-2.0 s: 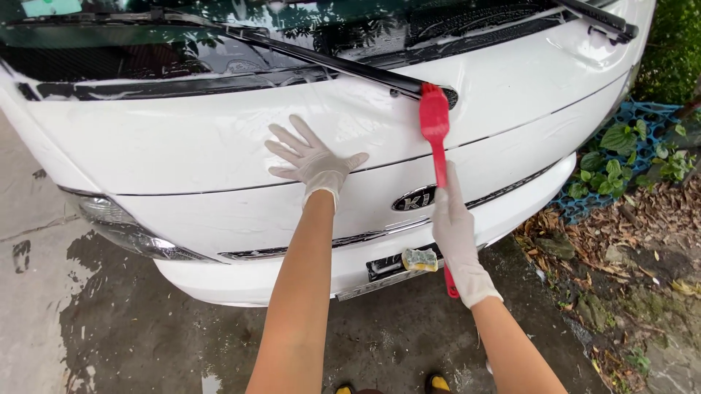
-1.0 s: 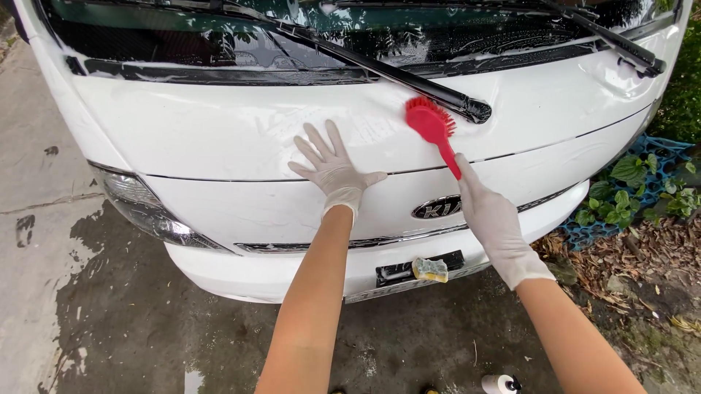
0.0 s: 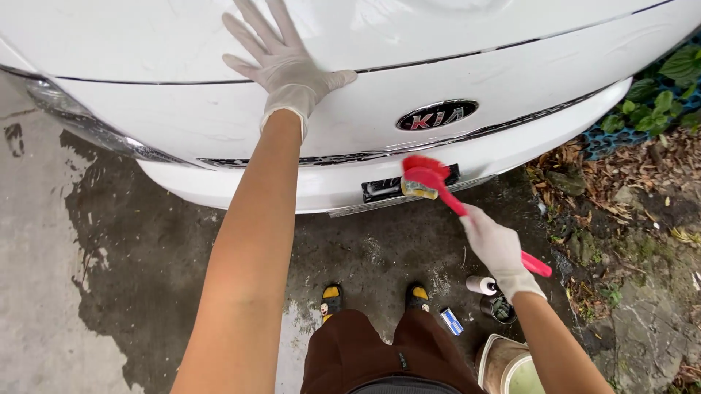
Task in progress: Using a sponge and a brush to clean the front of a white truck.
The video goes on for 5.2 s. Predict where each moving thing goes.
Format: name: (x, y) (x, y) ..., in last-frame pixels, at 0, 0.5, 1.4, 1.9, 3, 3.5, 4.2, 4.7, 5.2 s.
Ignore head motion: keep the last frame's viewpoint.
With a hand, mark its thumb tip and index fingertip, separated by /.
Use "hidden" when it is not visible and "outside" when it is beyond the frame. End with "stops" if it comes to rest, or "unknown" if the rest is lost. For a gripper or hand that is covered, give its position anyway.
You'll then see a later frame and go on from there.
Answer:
red long-handled scrub brush: (458, 207) (396, 194) (453, 205) (427, 194) (462, 181) (524, 153) (540, 149) (529, 161) (480, 184)
left hand: (356, 73)/outside (357, 78)/outside (358, 77)/outside (382, 77)/(313, 2) (433, 68)/(337, 16) (430, 71)/(334, 20) (426, 75)/(332, 27) stops
right hand: (465, 217)/(467, 202) (400, 199)/(400, 196) (453, 213)/(451, 216) (435, 190)/(417, 201) (456, 185)/(454, 184) (529, 152)/(507, 161) (551, 143)/(531, 153) (537, 157)/(518, 170) (484, 180)/(467, 195)

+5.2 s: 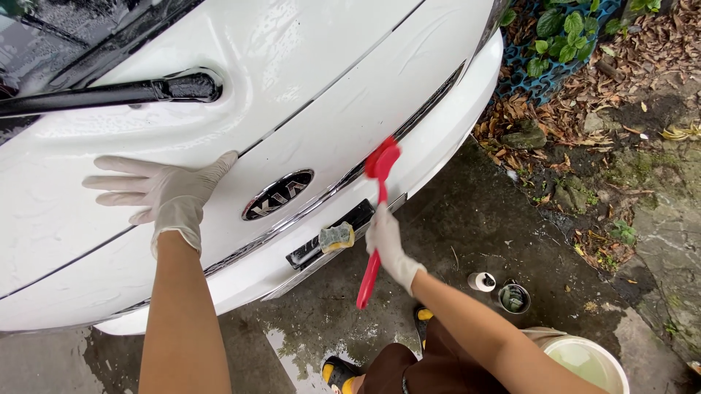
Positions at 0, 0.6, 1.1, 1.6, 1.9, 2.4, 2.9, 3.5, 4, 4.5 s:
red long-handled scrub brush: (380, 208) (439, 126) (418, 160) (399, 196) (459, 126) (406, 199) (393, 192) (453, 168) (442, 175) (363, 227)
left hand: (233, 154)/(98, 162) (233, 152)/(96, 165) (232, 155)/(98, 165) (232, 154)/(95, 164) (231, 159)/(95, 170) (232, 159)/(91, 165) (228, 159)/(89, 167) (231, 157)/(91, 164) (229, 156)/(89, 165) (226, 155)/(83, 161)
right hand: (383, 203)/(373, 223) (445, 119)/(424, 134) (423, 153)/(412, 163) (401, 186)/(390, 203) (416, 167)/(414, 179) (409, 186)/(400, 205) (396, 180)/(385, 199) (433, 173)/(433, 171) (439, 163)/(433, 178) (363, 214)/(357, 232)

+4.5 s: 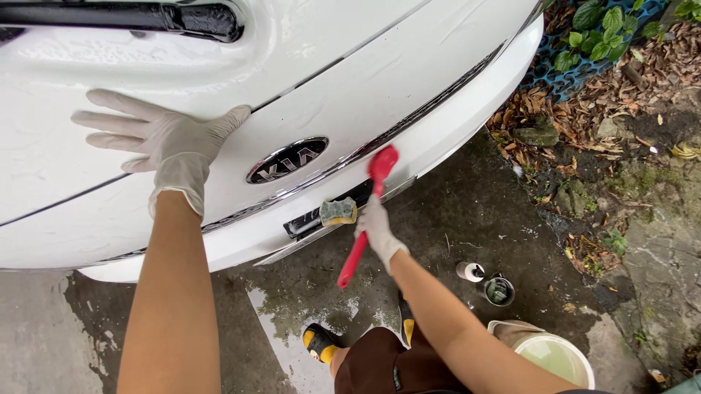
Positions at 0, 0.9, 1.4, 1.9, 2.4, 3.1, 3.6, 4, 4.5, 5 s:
red long-handled scrub brush: (372, 206) (397, 170) (380, 183) (365, 197) (339, 219) (334, 229) (351, 212) (420, 159) (387, 195) (437, 142)
left hand: (244, 110)/(90, 96) (250, 112)/(99, 99) (252, 111)/(98, 100) (252, 113)/(103, 102) (250, 108)/(97, 97) (241, 112)/(88, 99) (244, 117)/(96, 102) (251, 120)/(103, 108) stops
right hand: (373, 193)/(366, 211) (402, 159)/(388, 178) (382, 178)/(369, 195) (366, 192)/(355, 209) (340, 213)/(331, 233) (337, 219)/(327, 241) (353, 203)/(341, 224) (425, 153)/(407, 175) (385, 191)/(376, 208) (441, 133)/(420, 153)

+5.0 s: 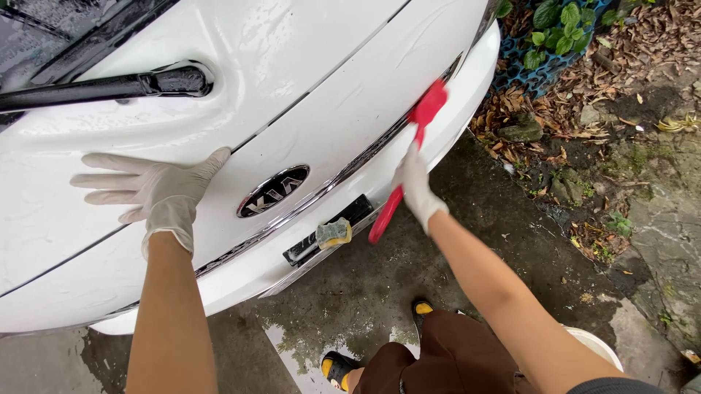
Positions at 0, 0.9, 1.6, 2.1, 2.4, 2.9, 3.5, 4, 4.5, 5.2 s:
red long-handled scrub brush: (414, 151) (394, 186) (387, 193) (397, 174) (407, 159) (388, 174) (360, 151) (250, 218) (279, 229) (310, 221)
left hand: (225, 152)/(84, 162) (227, 153)/(87, 159) (227, 152)/(84, 158) (225, 152)/(82, 159) (227, 155)/(84, 162) (224, 157)/(83, 166) (189, 186)/(43, 153) (112, 189)/outside (113, 189)/outside (112, 190)/outside
right hand: (417, 142)/(400, 164) (393, 180)/(383, 203) (384, 191)/(377, 209) (395, 167)/(384, 185) (403, 156)/(393, 175) (381, 176)/(376, 191) (359, 161)/(373, 165) (254, 235)/(277, 219) (279, 244)/(297, 242) (301, 239)/(311, 243)

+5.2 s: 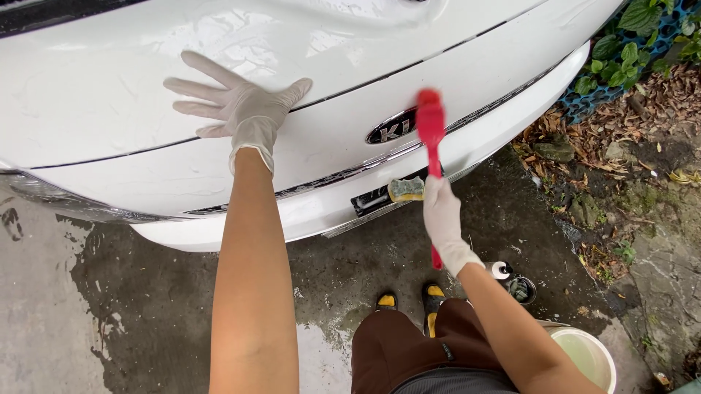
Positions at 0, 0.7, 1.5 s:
red long-handled scrub brush: (435, 166) (414, 147) (312, 49)
right hand: (426, 180)/(424, 188) (416, 152)/(420, 173) (321, 55)/(340, 57)

